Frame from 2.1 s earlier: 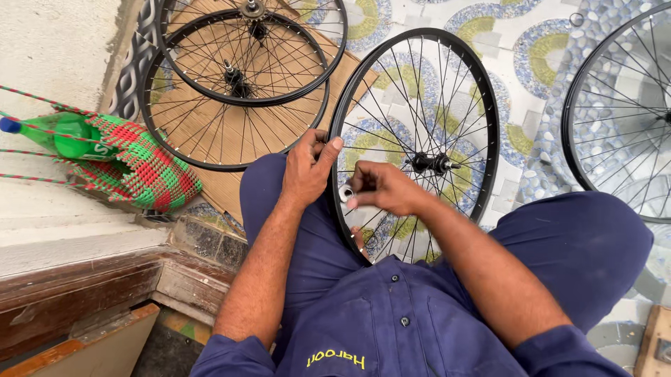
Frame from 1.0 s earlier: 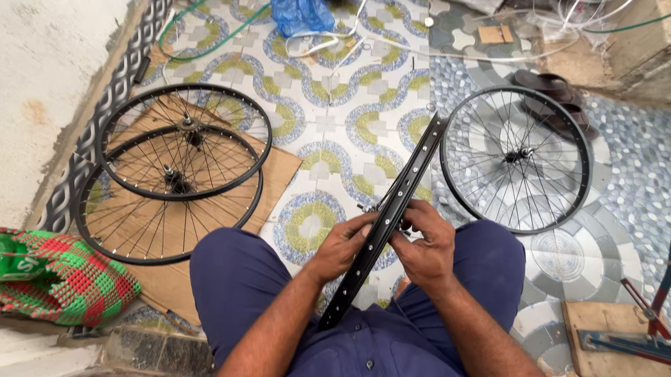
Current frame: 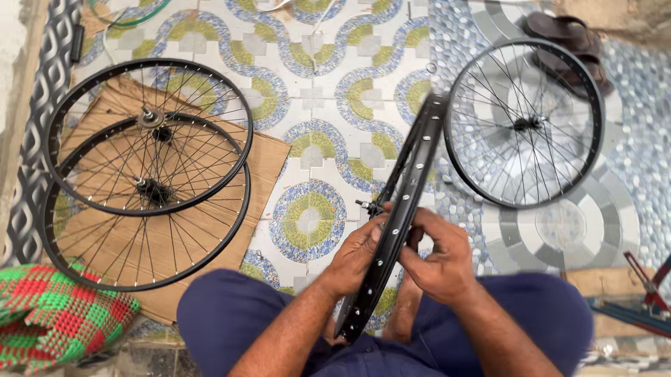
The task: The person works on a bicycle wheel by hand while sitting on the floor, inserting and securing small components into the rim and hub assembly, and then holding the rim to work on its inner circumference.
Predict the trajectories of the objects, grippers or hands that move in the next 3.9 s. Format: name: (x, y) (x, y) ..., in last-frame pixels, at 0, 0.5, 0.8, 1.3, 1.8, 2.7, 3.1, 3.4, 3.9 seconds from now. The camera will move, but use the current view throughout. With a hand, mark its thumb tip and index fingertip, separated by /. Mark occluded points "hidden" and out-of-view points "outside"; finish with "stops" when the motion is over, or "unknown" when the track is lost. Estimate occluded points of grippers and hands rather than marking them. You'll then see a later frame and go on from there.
black spoked bicycle wheel: (394, 215) (411, 215) (419, 217) (425, 226) (441, 224) (443, 230) (446, 225) (419, 223) (425, 218)
left hand: (379, 231)/(405, 220) (383, 212)/(394, 208) (433, 263)/(413, 194) (420, 300)/(421, 226) (424, 328)/(406, 245) (435, 337)/(405, 237) (424, 322)/(402, 229) (436, 269)/(416, 186) (397, 315)/(387, 250)
right hand: (397, 244)/(390, 217) (392, 231)/(417, 221) (413, 252)/(411, 230) (413, 274)/(410, 258) (416, 290)/(417, 277) (424, 281)/(429, 260) (445, 268)/(414, 240) (424, 256)/(413, 240) (427, 237)/(417, 225)

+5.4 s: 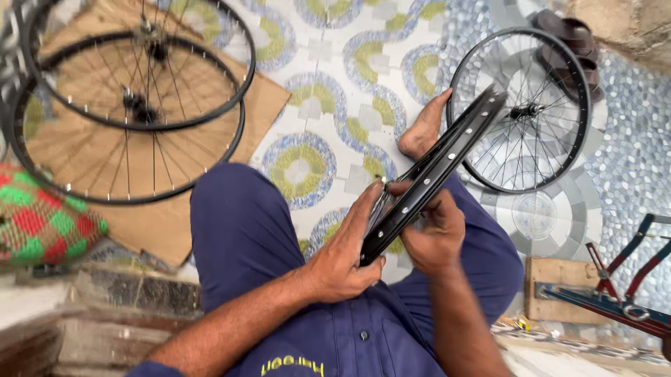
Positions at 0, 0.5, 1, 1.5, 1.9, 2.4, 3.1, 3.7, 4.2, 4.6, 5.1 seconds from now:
left hand: (378, 262)/(372, 185) (376, 260)/(370, 185) (376, 261)/(370, 183) (374, 256)/(372, 181) (415, 225)/(404, 142) (386, 262)/(393, 196) (386, 267)/(374, 187) (397, 258)/(386, 174) (388, 252)/(400, 176) (380, 262)/(397, 192) (375, 262)/(374, 185)
right hand: (391, 208)/(408, 198) (407, 233)/(391, 201) (407, 228)/(414, 207) (396, 219)/(410, 192) (391, 214)/(415, 189) (427, 198)/(412, 192) (408, 230)/(400, 197) (409, 226)/(410, 208) (429, 206)/(440, 191) (444, 186)/(429, 179) (415, 224)/(409, 191)

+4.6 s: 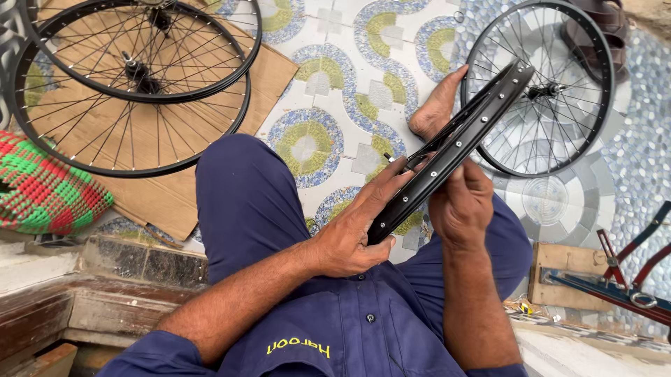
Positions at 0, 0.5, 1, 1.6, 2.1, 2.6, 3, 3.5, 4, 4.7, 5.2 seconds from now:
black spoked bicycle wheel: (438, 160) (434, 167) (428, 166) (408, 149) (408, 150) (409, 149) (409, 151) (408, 151) (403, 153) stops
left hand: (387, 242)/(407, 170) (382, 242)/(384, 163) (381, 244)/(383, 168) (367, 230)/(363, 188) (368, 228)/(362, 201) (368, 228)/(363, 201) (369, 230)/(365, 198) (367, 229)/(362, 190) (398, 218)/(375, 157) stops
right hand: (456, 167)/(441, 160) (423, 206)/(419, 172) (415, 194)/(433, 168) (377, 151)/(396, 146) (373, 162)/(381, 154) (380, 153)/(403, 155) (408, 177)/(405, 144) (389, 179)/(402, 146) (389, 190)/(382, 183) (368, 197)/(365, 185) (369, 195)/(381, 176)

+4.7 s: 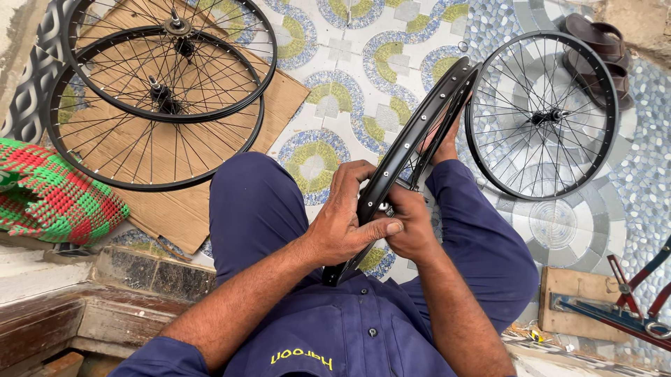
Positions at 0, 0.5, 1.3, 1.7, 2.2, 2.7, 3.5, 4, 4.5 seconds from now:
black spoked bicycle wheel: (406, 171) (407, 169) (411, 170) (407, 171) (420, 161) (421, 163) (408, 172) (419, 170) (418, 174)
small round silver spoke wrench: hidden hidden hidden (406, 186) (427, 157) (421, 161) (412, 168) hidden hidden
left hand: (398, 230)/(377, 169) (399, 231)/(380, 168) (390, 227)/(374, 173) (389, 230)/(372, 175) (387, 240)/(372, 187) (387, 240)/(373, 191) (406, 183)/(406, 111) (384, 232)/(383, 166) (393, 240)/(370, 161)
right hand: (373, 210)/(370, 198) (374, 208)/(386, 191) (370, 223)/(378, 211) (398, 202)/(410, 193) (409, 176)/(403, 162) (414, 165)/(400, 159) (417, 174)/(415, 164) (418, 184)/(410, 181) (403, 204)/(392, 178)

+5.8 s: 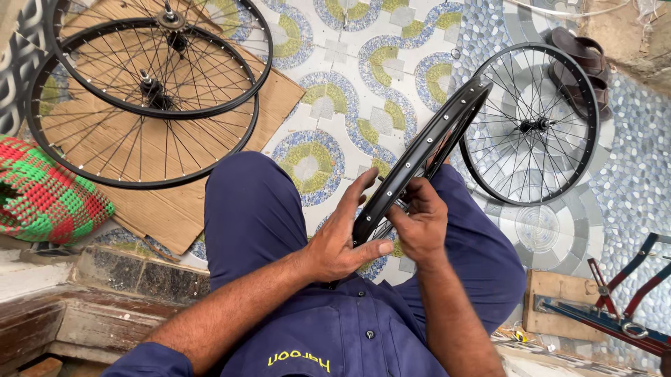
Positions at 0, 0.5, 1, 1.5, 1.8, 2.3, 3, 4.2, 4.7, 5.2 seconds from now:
black spoked bicycle wheel: (412, 180) (407, 178) (409, 177) (408, 175) (410, 177) (409, 177) (414, 179) (390, 191) (392, 175) (419, 183)
left hand: (390, 248)/(371, 169) (382, 229)/(376, 161) (391, 235)/(381, 169) (390, 235)/(380, 169) (391, 237)/(381, 170) (390, 237)/(378, 172) (397, 238)/(384, 168) (409, 187)/(392, 127) unknown
right hand: (389, 206)/(395, 187) (400, 202)/(408, 187) (392, 194)/(405, 193) (384, 197)/(377, 186) (394, 187)/(402, 179) (406, 202)/(388, 181) (392, 195)/(412, 180) (359, 210)/(356, 197) (351, 221)/(353, 217) (444, 193)/(436, 182)

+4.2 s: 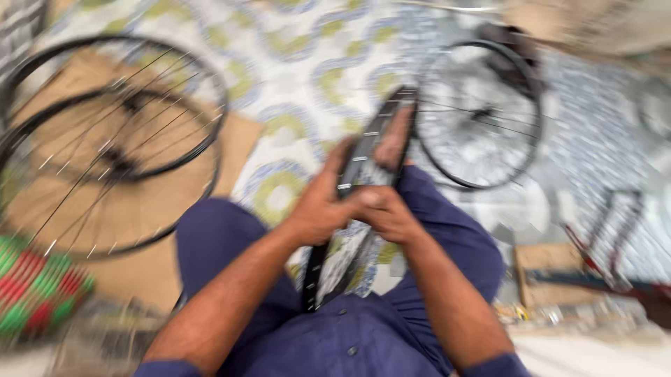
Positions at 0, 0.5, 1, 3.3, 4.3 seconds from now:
black spoked bicycle wheel: (362, 197) (362, 181) (385, 185) (377, 195) (391, 190)
right hand: (338, 220)/(334, 208) (329, 234)/(331, 229) (419, 188)/(409, 178) (390, 210)/(394, 193) (349, 223)/(360, 204)

